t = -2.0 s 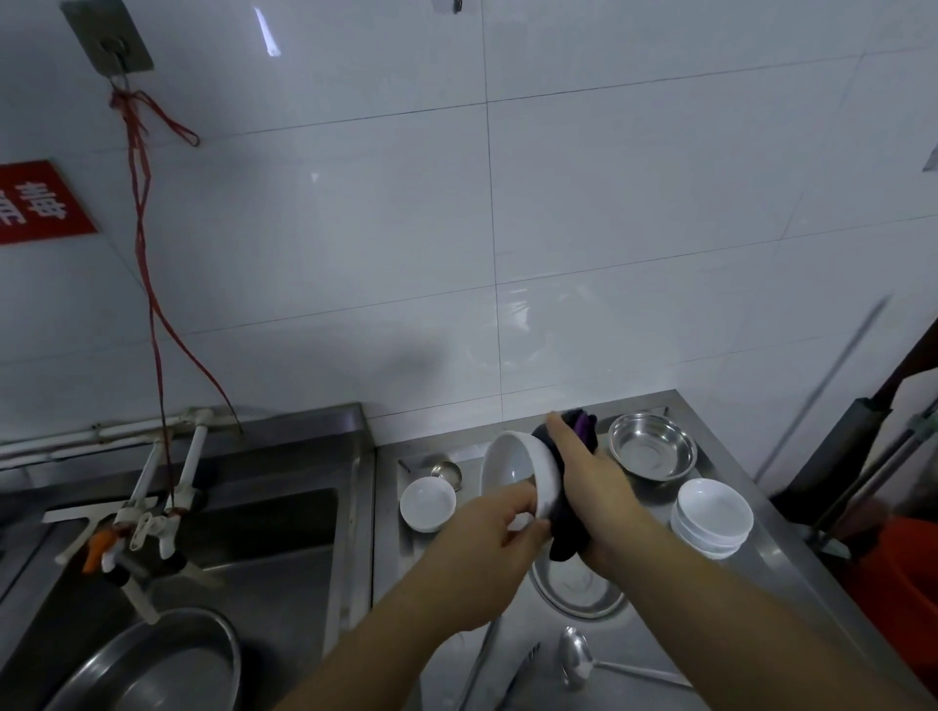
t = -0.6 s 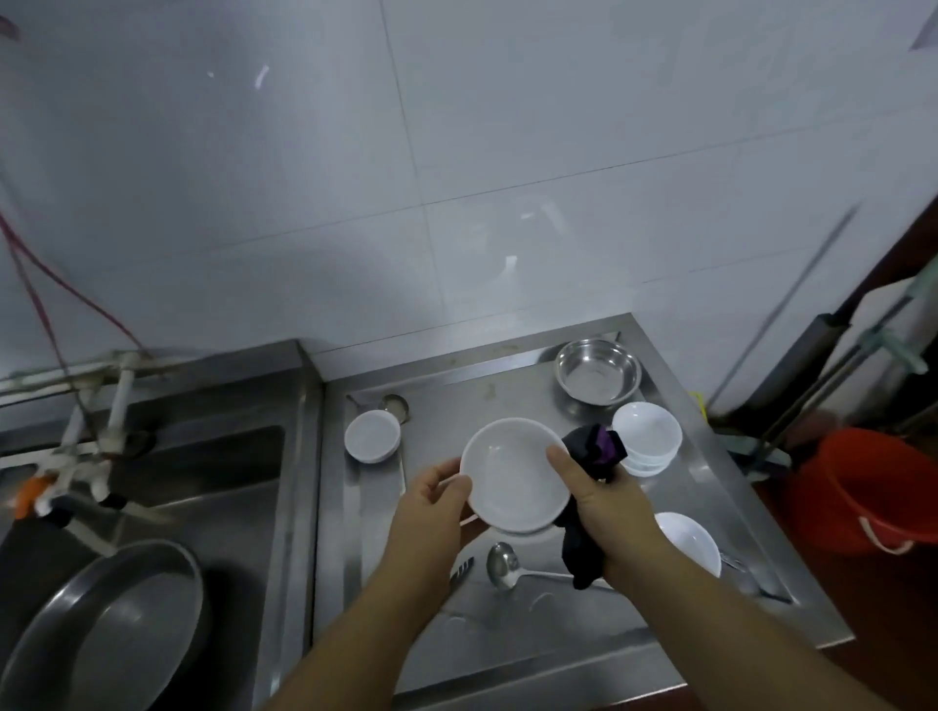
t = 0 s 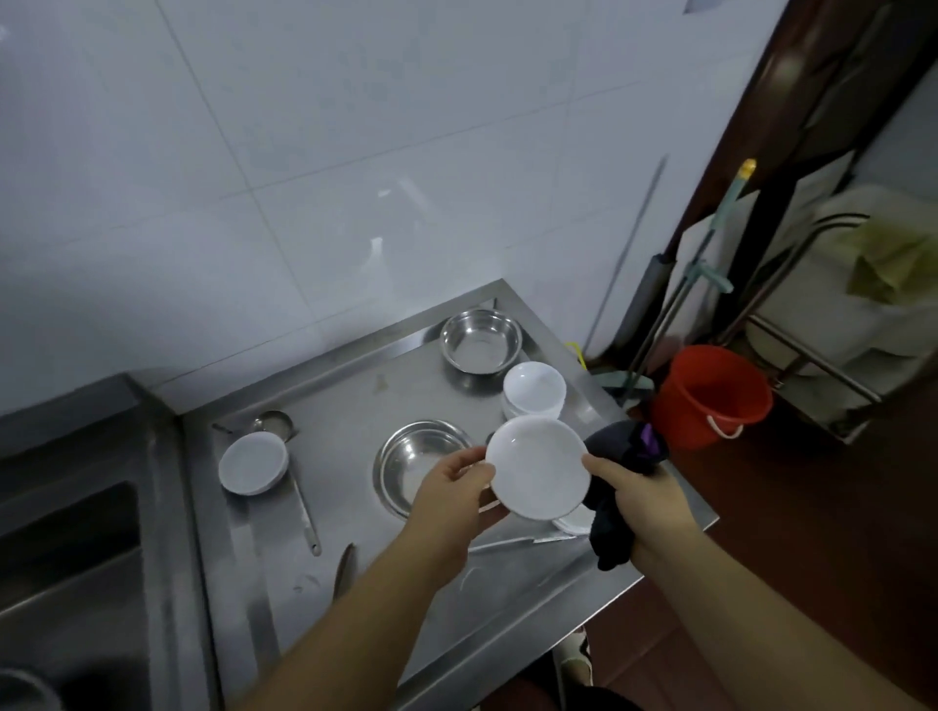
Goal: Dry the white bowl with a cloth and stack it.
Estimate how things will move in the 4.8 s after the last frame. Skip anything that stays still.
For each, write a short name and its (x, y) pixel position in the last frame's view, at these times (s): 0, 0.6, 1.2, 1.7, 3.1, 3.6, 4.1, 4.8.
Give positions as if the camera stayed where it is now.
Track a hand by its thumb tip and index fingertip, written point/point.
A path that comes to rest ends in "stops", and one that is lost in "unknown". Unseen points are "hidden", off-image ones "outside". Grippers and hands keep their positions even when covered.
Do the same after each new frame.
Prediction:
white bowl: (538, 468) (597, 476) (583, 488) stops
white bowl: (254, 463) (254, 463) (254, 463) (254, 463) (254, 463) (255, 462) (251, 500) (274, 490)
dark cloth with purple patch: (619, 476) (658, 461) (635, 464) (642, 444) (325, 490) (339, 494) (317, 489) (281, 467)
left hand: (490, 470)/(491, 452) (567, 484)/(565, 477) (547, 497)/(548, 486) (532, 505)/(526, 496) (247, 526)/(246, 524) (251, 490)/(249, 503) (234, 513)/(245, 523) (253, 485)/(300, 471)
right hand: (585, 462)/(592, 463) (633, 467)/(639, 462) (619, 481)/(631, 476) (622, 434)/(632, 441) (314, 494)/(331, 495) (327, 498)/(336, 493) (310, 480)/(303, 464) (317, 485)/(252, 445)

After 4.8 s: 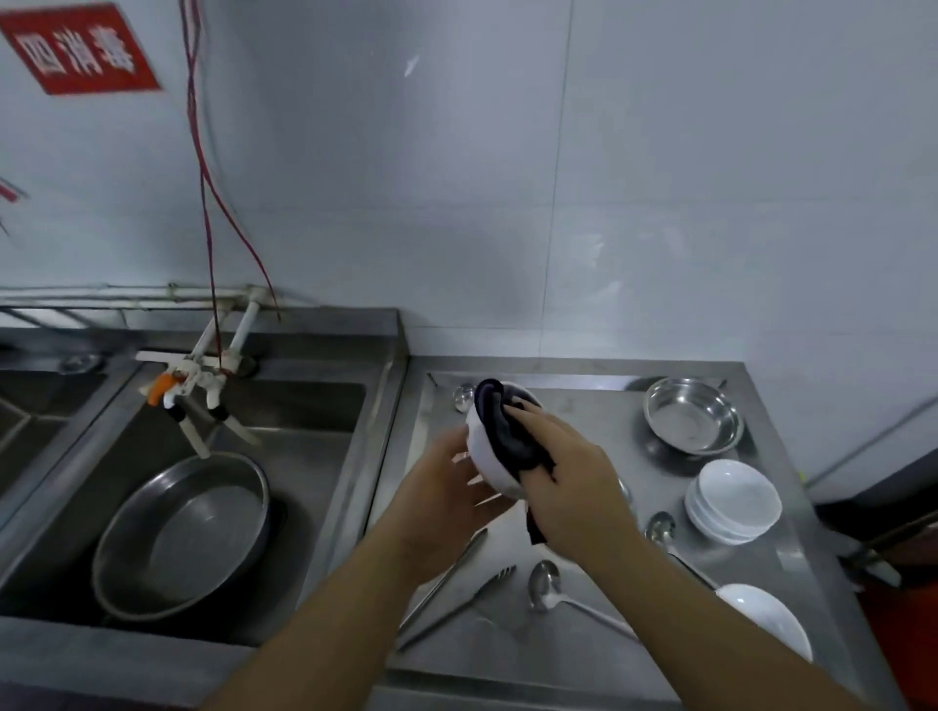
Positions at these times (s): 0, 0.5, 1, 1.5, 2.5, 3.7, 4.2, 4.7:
white bowl: (488, 447) (437, 444) (380, 391) (394, 435) (437, 448) (481, 405) (428, 380) (436, 482)
dark cloth with purple patch: (509, 432) (440, 409) (425, 454) (435, 487) (490, 511) (505, 487) (513, 472) (423, 420)
left hand: (482, 434)/(509, 443) (420, 386)/(477, 403) (351, 368)/(400, 349) (393, 442)/(433, 382) (446, 439)/(469, 396) (424, 423)/(464, 421) (393, 387)/(416, 364) (434, 441)/(458, 414)
right hand: (528, 462)/(496, 404) (460, 425)/(421, 379) (391, 393)/(392, 395) (417, 421)/(400, 436) (445, 445)/(442, 449) (532, 384)/(490, 393) (546, 413)/(537, 417) (424, 451)/(403, 400)

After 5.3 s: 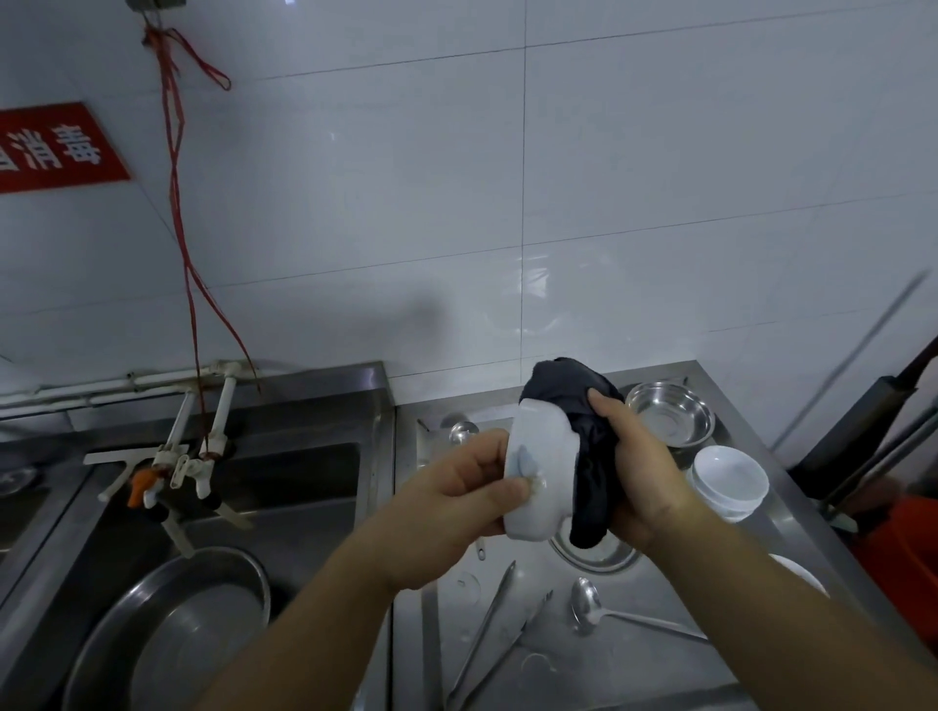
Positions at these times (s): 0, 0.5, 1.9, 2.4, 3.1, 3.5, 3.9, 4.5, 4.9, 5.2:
white bowl: (539, 469) (527, 468) (520, 448) (524, 451) (528, 453) (551, 474) (612, 484) (632, 527) (639, 546) (709, 569)
dark cloth with purple patch: (580, 432) (580, 431) (576, 461) (537, 431) (562, 453) (600, 526) (666, 559) (709, 587) (715, 564) (791, 598)
left hand: (522, 476)/(541, 449) (512, 431)/(516, 416) (487, 430)/(502, 418) (525, 441)/(538, 439) (529, 483)/(550, 456) (574, 517)/(592, 503) (604, 494)/(613, 482) (585, 543)/(593, 536) (592, 542)/(597, 530) (662, 557)/(672, 547)
right hand: (585, 391)/(548, 401) (584, 400)/(548, 410) (572, 428)/(556, 430) (528, 428)/(513, 410) (563, 422)/(547, 416) (574, 434)/(570, 457) (640, 460)/(607, 475) (670, 496)/(635, 512) (680, 541)/(687, 523) (755, 572)/(781, 564)

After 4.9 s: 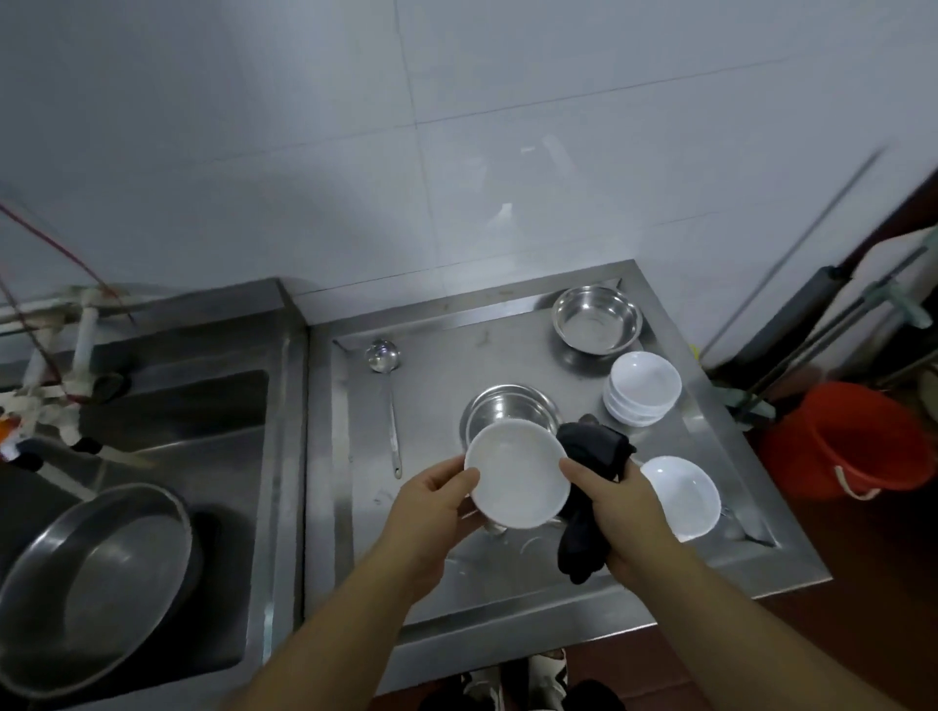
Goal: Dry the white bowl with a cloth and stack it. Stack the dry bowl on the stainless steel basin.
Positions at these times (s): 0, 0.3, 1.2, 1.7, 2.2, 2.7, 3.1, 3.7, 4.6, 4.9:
white bowl: (517, 472) (589, 487) (697, 490) (686, 490) stops
dark cloth with purple patch: (588, 487) (661, 513) (763, 485) (746, 491) (735, 449) (522, 546) (486, 598) (530, 581) stops
left hand: (471, 470)/(478, 457) (546, 477)/(557, 468) (649, 493)/(650, 487) (637, 483)/(645, 473) (609, 483)/(603, 475) (466, 567)/(464, 559) (443, 599)/(441, 586) (525, 508)/(527, 492) (640, 465)/(628, 490) (639, 471)/(637, 490)
right hand: (561, 462)/(574, 442) (636, 486)/(662, 476) (742, 489)/(755, 467) (727, 495)/(731, 474) (722, 476)/(730, 471) (545, 571)/(531, 549) (515, 614)/(493, 582) (613, 510)/(607, 480) (703, 460)/(687, 476) (697, 474)/(686, 481)

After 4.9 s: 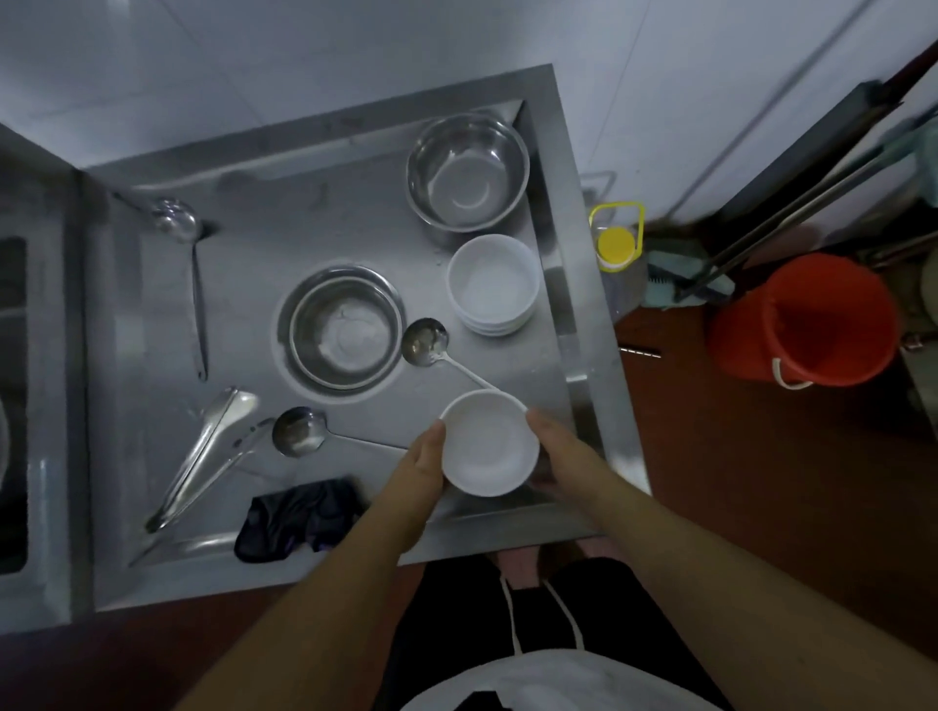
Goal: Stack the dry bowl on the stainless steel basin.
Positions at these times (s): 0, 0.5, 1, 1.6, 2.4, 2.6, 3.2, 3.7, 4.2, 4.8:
white bowl: (488, 441) (499, 418) (511, 281) (454, 95) (462, 123) (463, 126) (460, 125) (460, 125) hidden hidden
taller stack of white bowls: (488, 444) (499, 419) (506, 292) (459, 137) (469, 150) (469, 154) (462, 172) stops
short stack of white bowls: (494, 284) (494, 284) (494, 284) (494, 284) (494, 284) (494, 284) (494, 284) (498, 258) (460, 65) (459, 87)
left hand: (441, 412)/(457, 423) (446, 394)/(475, 401) (435, 246)/(467, 284) (403, 66)/(436, 123) (426, 103)/(446, 150) (428, 101)/(446, 145) (448, 263)/(466, 279) (446, 235)/(468, 260) (398, 30)/(418, 70) (410, 59)/(420, 102)
right hand: (525, 413)/(515, 418) (541, 378)/(521, 399) (573, 212)/(529, 270) (502, 46)/(490, 119) (502, 91)/(495, 138) (502, 94)/(496, 141) (538, 269)/(518, 279) (539, 243)/(523, 256) (515, 29)/(502, 68) (509, 48)/(494, 89)

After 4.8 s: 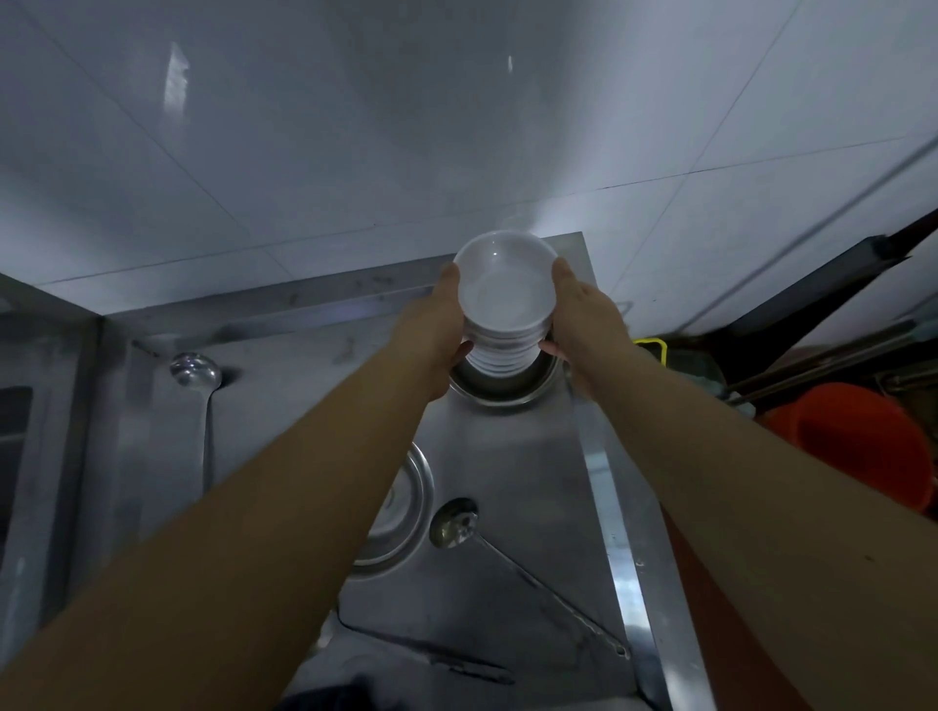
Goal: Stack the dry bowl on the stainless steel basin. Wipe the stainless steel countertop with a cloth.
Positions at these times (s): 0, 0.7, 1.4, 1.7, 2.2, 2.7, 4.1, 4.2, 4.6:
dark cloth with purple patch: (330, 698) (330, 698) (330, 698) (330, 698) (330, 698) (330, 698) (407, 679) (460, 671) (578, 617)
steel ladle: (498, 551) (498, 551) (486, 537) (495, 532) (493, 533) (359, 624) (326, 647) stops
steel ladle: (396, 642) (396, 642) (396, 642) (396, 642) (396, 642) (396, 642) (351, 638) (367, 637) (340, 630)
left hand: (459, 266)/(462, 291) (445, 551)/(449, 552) outside (335, 710)/(346, 680) (348, 699)/(358, 662) outside/(294, 690) (304, 697)/(316, 671) (329, 691)/(341, 668) (394, 679)/(406, 658)
right hand: (559, 257)/(541, 290) (567, 511)/(565, 531) (521, 634)/(530, 622) (519, 587)/(535, 576) (531, 595)/(531, 575) (407, 664)/(407, 656) outside outside outside/(580, 668)

